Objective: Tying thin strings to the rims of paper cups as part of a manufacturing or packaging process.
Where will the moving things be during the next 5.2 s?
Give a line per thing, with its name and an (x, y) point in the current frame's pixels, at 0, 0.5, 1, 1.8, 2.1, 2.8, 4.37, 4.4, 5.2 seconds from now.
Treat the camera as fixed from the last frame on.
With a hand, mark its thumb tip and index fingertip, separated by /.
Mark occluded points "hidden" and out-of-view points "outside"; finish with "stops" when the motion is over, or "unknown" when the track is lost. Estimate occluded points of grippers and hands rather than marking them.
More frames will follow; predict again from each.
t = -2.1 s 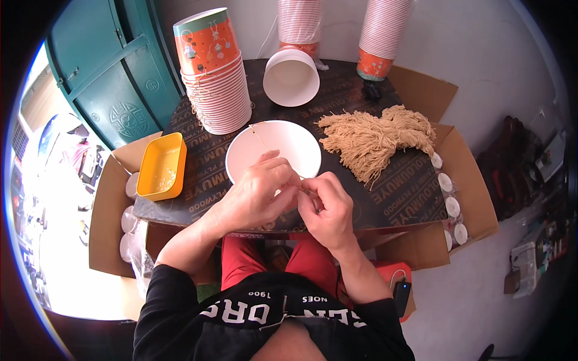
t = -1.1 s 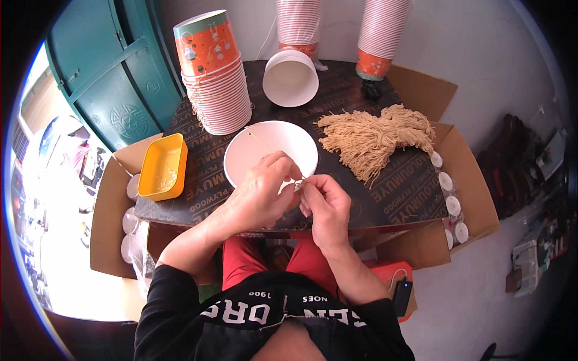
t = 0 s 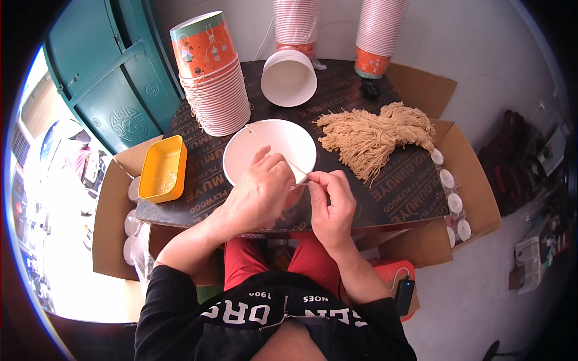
orange printed paper cup: (270, 161) (272, 160) (276, 157) (194, 134) (124, 82) (190, 26) (203, 42) stops
orange printed paper cup: (289, 79) (289, 79) (289, 79) (289, 79) (289, 79) (289, 79) (289, 88) (289, 89) (274, 128)
thin tan string: (303, 174) (316, 173) (316, 171) hidden hidden hidden hidden hidden hidden
left hand: (290, 186)/(287, 183) (287, 186)/(282, 183) (280, 182)/(277, 175) (156, 116)/(156, 109) (123, 60)/(123, 58) (228, 31)/(225, 36) (264, 74)/(267, 70) (264, 75)/(267, 70) (236, 113)/(238, 104)
right hand: (311, 182)/(313, 180) (320, 185)/(326, 190) (320, 188)/(325, 191) (338, 184)/(338, 181) (326, 196)/(326, 196) (329, 200)/(330, 201) (327, 201)/(330, 202) (327, 201)/(330, 202) (364, 189)/(365, 185)

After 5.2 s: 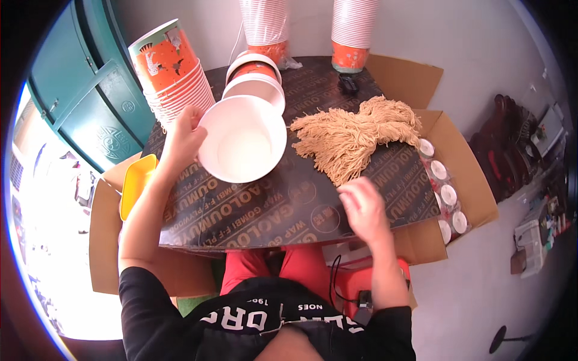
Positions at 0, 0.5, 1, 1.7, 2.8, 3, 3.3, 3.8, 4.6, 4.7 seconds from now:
orange printed paper cup: (241, 139) (234, 167) (228, 171) (228, 171) (232, 174) (249, 166) (260, 154) (267, 153) (280, 154) (279, 154)
thin tan string: hidden (348, 187) (309, 202) (321, 202) hidden hidden hidden hidden hidden hidden
left hand: (201, 128)/(202, 118) (190, 145)/(191, 145) (240, 234)/(240, 241) (237, 213)/(232, 190) (254, 204)/(247, 190) (255, 199)/(248, 187) (265, 195)/(256, 186) (271, 192)/(262, 186) (267, 192)/(263, 188) (266, 193)/(263, 188)
right hand: (342, 196)/(342, 192) (353, 187)/(356, 185) (263, 242)/(267, 240) (287, 212)/(277, 215) (269, 179)/(266, 183) (268, 183)/(263, 182) (268, 189)/(267, 182) (275, 191)/(274, 183) (275, 193)/(275, 190) (274, 194)/(275, 191)

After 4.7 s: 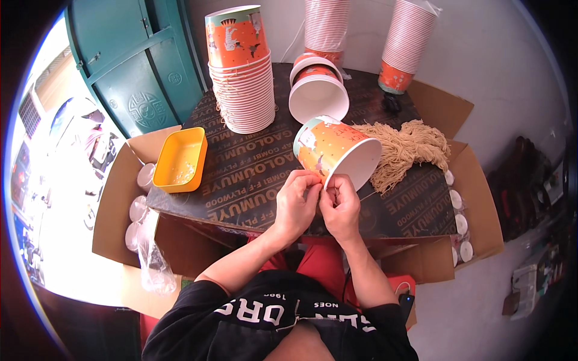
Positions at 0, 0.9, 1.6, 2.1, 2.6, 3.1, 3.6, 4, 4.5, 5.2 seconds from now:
orange printed paper cup: (336, 153) (312, 145) (292, 158) (295, 159) (295, 159) (295, 159) (292, 158) (293, 158) (295, 157) (279, 159)
thin tan string: hidden (364, 199) (349, 194) (336, 190) (365, 211) (376, 200) (374, 200) (373, 200) (373, 201) (345, 199)
left hand: (317, 185)/(315, 180) (288, 181)/(287, 180) (172, 146)/(167, 149) (265, 175)/(261, 171) (315, 213)/(308, 213) (298, 153)/(294, 153) (305, 167)/(312, 161) (313, 173)/(320, 167) (317, 175)/(315, 175) (300, 163)/(298, 171)
right hand: (323, 188)/(325, 185) (323, 186)/(324, 182) (340, 166)/(337, 157) (338, 193)/(338, 174) (317, 220)/(319, 213) (329, 185)/(329, 192) (327, 180)/(328, 187) (326, 177)/(327, 184) (324, 178)/(325, 183) (303, 202)/(302, 200)

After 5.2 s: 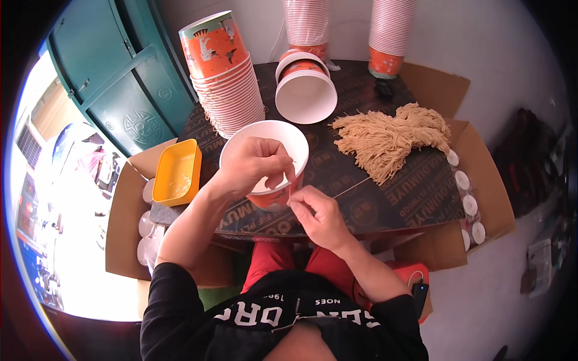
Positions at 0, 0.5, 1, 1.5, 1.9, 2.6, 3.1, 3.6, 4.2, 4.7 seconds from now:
orange printed paper cup: (266, 162) (269, 165) (270, 164) (268, 164) (268, 161) (271, 160) (274, 159) (277, 158) stops
thin tan string: (338, 195) (294, 168) (303, 169) (303, 161) (305, 155) (301, 176) (310, 179) (308, 182) (311, 178) (313, 185)
left hand: (287, 164)/(286, 172) (296, 179)/(296, 177) (299, 175)/(297, 175) (300, 176)/(296, 175) (296, 171)/(297, 161) (295, 175)/(291, 171) (289, 169)/(285, 172) (290, 174)/(289, 169) (301, 183)/(296, 175) (301, 178)/(299, 174)
right hand: (296, 202)/(295, 200) (315, 167)/(303, 171) (308, 170)/(307, 165) (308, 178)/(311, 177) (313, 166)/(304, 157) (307, 174)/(305, 171) (311, 194)/(313, 192) (316, 182)/(315, 182) (312, 173)/(304, 182) (318, 181)/(311, 184)

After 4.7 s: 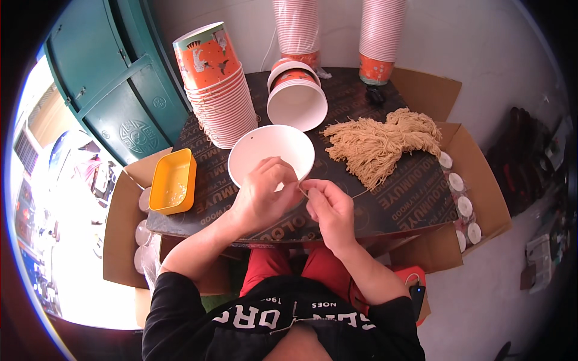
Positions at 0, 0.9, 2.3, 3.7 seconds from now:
orange printed paper cup: (271, 163) (267, 168) (257, 163) (259, 171)
thin tan string: (304, 192) (306, 192) (317, 169) (303, 180)
left hand: (293, 186)/(290, 182) (274, 186)/(273, 187) (313, 226)/(311, 231) (264, 204)/(260, 199)
right hand: (310, 188)/(303, 191) (328, 180)/(324, 188) (339, 169)/(332, 171) (294, 204)/(301, 209)

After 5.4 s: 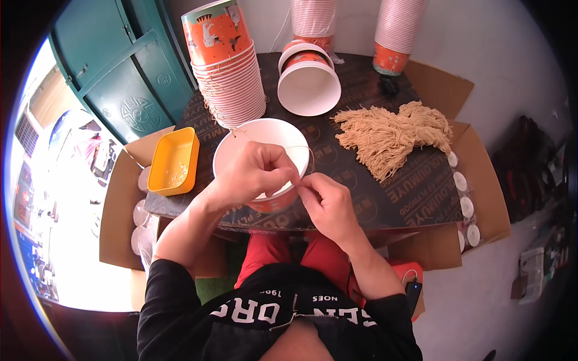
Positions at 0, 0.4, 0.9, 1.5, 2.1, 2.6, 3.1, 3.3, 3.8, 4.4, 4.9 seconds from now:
orange printed paper cup: (263, 162) (267, 162) (269, 161) (270, 161) (270, 160) (270, 160) (273, 157) stops
thin tan string: (310, 157) (305, 158) (291, 157) (291, 157) (270, 146) (279, 170) (292, 175) (295, 173) (298, 178) (301, 169) (301, 168)
left hand: (288, 176)/(287, 181) (296, 181)/(299, 176) (301, 177)/(297, 174) (299, 178)/(294, 172) (295, 174)/(292, 168) (296, 176)/(295, 172) (288, 169)/(286, 171) (288, 164)/(287, 164) (291, 173)/(290, 173) (287, 194)/(290, 193) (295, 189)/(294, 186)
right hand: (303, 188)/(303, 184) (317, 157)/(308, 148) (320, 164)/(318, 157) (309, 180)/(312, 178) (309, 173)/(304, 164) (309, 177)/(310, 171) (307, 201)/(310, 201) (314, 187)/(318, 185) (307, 185)/(310, 181) (308, 183)/(315, 181) (303, 192)/(305, 189)

